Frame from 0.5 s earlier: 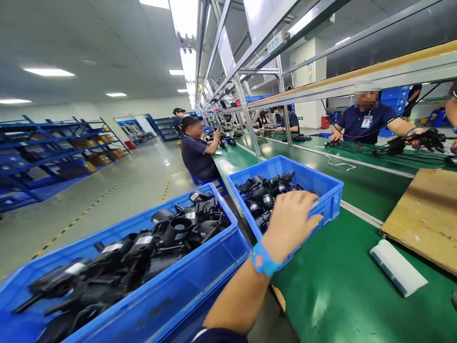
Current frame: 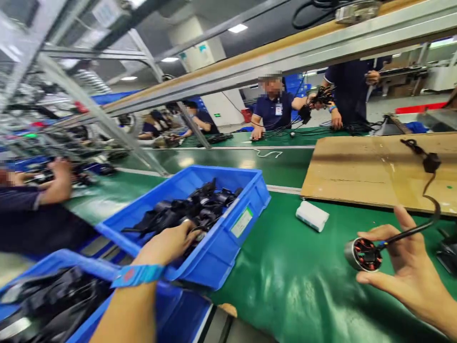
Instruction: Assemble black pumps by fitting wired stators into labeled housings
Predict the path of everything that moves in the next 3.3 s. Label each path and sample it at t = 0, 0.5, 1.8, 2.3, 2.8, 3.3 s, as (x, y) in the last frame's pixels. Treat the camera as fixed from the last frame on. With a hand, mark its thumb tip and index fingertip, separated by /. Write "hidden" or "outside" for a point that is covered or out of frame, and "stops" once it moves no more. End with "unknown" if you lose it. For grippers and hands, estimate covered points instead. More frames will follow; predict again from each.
black labeled pump housing: hidden (251, 230) (355, 262) (356, 261) (359, 261) (355, 262)
copper-wound stator with cable: (363, 254) (400, 267) (371, 245) (370, 245) (377, 243) (368, 248)
right hand: (366, 271)/(394, 213) (390, 289)/(425, 221) (380, 282)/(408, 236) (383, 283)/(376, 249) (372, 286)/(370, 257) (366, 283)/(363, 243)

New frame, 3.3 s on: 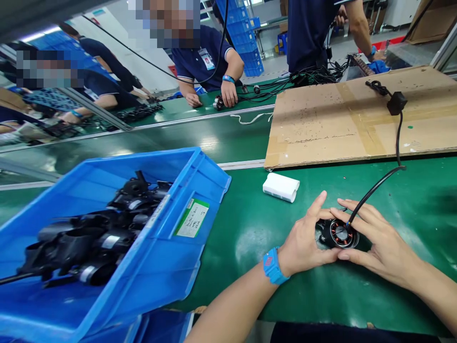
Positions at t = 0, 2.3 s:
black labeled pump housing: (328, 233) (289, 216)
left hand: (351, 259)/(323, 192) (346, 241)/(346, 226)
right hand: (341, 250)/(335, 211) outside

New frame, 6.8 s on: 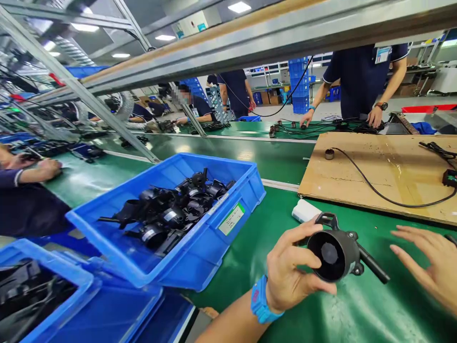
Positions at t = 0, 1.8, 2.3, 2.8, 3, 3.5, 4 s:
black labeled pump housing: (335, 252) (290, 227) (338, 268) (338, 271) stops
copper-wound stator with cable: (329, 153) hidden (336, 232) (342, 251) (339, 252) (345, 254) (342, 258)
left hand: (338, 307)/(314, 267) (321, 252)/(262, 204) (353, 308)/(318, 209) (354, 313)/(326, 213) (355, 317)/(328, 215) (357, 315)/(330, 216) (354, 311)/(330, 215)

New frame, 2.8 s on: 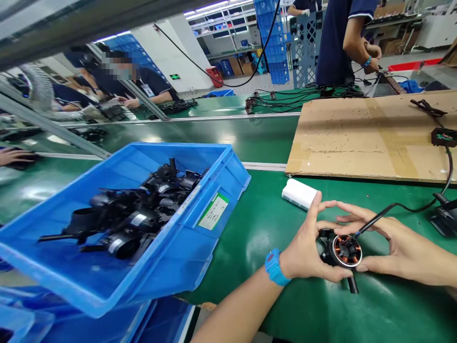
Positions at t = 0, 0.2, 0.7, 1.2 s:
right hand: (357, 264)/(340, 206) (356, 266)/(342, 214) (360, 267)/(357, 211) (354, 266)/(350, 214)

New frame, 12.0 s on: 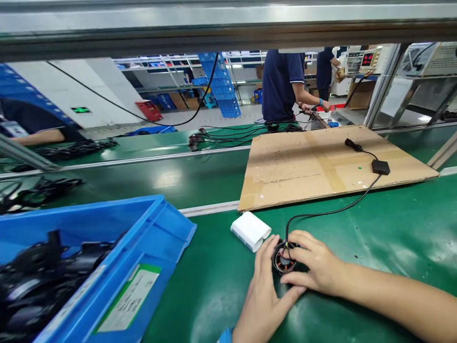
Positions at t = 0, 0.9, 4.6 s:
black labeled pump housing: (286, 261) (273, 292) (273, 292)
left hand: (296, 283)/(275, 242) (317, 268)/(316, 243) unknown
right hand: (284, 290)/(284, 263) (392, 206)/(368, 200) (268, 165)/(277, 141)

